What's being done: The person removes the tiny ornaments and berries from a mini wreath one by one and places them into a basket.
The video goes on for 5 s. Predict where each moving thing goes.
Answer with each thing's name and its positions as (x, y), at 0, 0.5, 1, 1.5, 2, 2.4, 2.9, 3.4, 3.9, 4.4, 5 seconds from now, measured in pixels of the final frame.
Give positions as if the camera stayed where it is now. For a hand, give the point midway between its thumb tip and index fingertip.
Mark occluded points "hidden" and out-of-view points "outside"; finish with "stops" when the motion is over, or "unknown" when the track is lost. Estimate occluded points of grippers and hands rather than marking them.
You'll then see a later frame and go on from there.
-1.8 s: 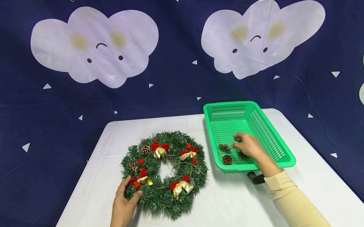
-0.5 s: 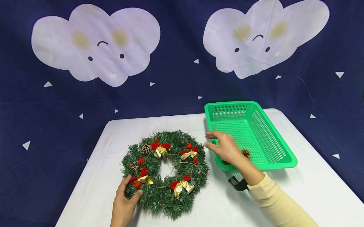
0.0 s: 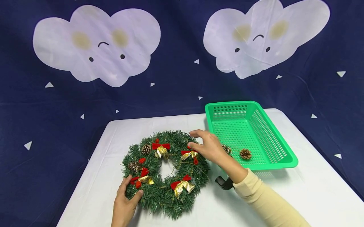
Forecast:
right hand: (189, 140) (174, 140) (164, 139) (153, 138) (147, 141) (144, 142) (143, 146) (142, 147) (142, 150) (143, 149) (142, 147)

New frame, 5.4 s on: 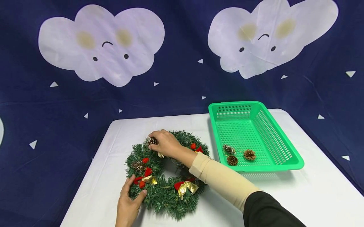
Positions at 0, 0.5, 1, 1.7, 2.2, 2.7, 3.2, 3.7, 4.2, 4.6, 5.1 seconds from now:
white-tipped pine cone: (152, 141) (161, 136) (169, 136) (188, 136) (203, 134) (212, 135) (224, 135) (234, 135) (240, 137) (241, 140) (241, 142)
right hand: (149, 142) (157, 137) (166, 135) (186, 135) (201, 134) (210, 134) (222, 134) (233, 133) (239, 136) (239, 139) (239, 141)

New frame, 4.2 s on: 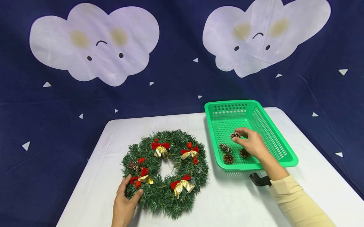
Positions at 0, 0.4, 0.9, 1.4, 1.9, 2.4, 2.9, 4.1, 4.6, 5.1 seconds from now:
white-tipped pine cone: (235, 136) (236, 138) (236, 141) (232, 153) stops
right hand: (234, 134) (235, 137) (235, 140) (235, 140) (232, 137) (222, 136) (207, 136) (164, 145) (153, 146) (144, 150)

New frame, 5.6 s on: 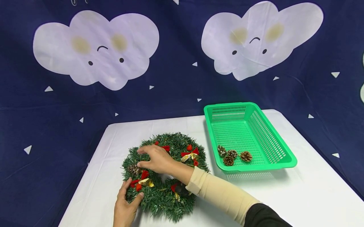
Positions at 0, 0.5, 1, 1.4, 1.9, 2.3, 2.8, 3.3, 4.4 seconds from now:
brown pine cone: (134, 170) (134, 170) (134, 170) (133, 167) (133, 168) (133, 168) (133, 167) (134, 163) (146, 152)
right hand: (137, 158) (134, 162) (130, 166) (129, 168) (129, 169) (130, 170) (130, 169) (129, 164) (141, 154)

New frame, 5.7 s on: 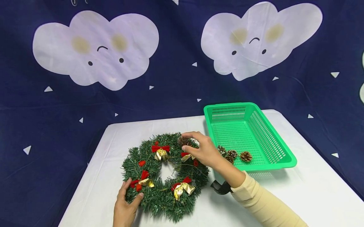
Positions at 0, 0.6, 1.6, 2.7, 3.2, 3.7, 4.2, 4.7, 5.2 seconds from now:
brown pine cone: (185, 141) (205, 139) (231, 133) (244, 133) (245, 136) (246, 137) (245, 139) (243, 144) (243, 144)
right hand: (182, 142) (202, 139) (229, 133) (242, 133) (244, 135) (244, 137) (244, 138) (244, 136) (242, 135)

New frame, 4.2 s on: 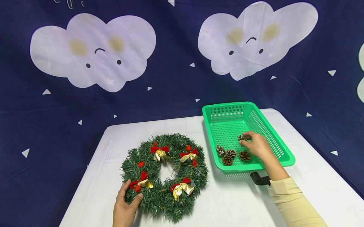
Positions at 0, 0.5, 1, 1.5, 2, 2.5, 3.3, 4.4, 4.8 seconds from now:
right hand: (242, 138) (242, 136) (240, 134) (233, 136) (224, 137) (214, 140) (198, 148) (189, 159) (190, 161)

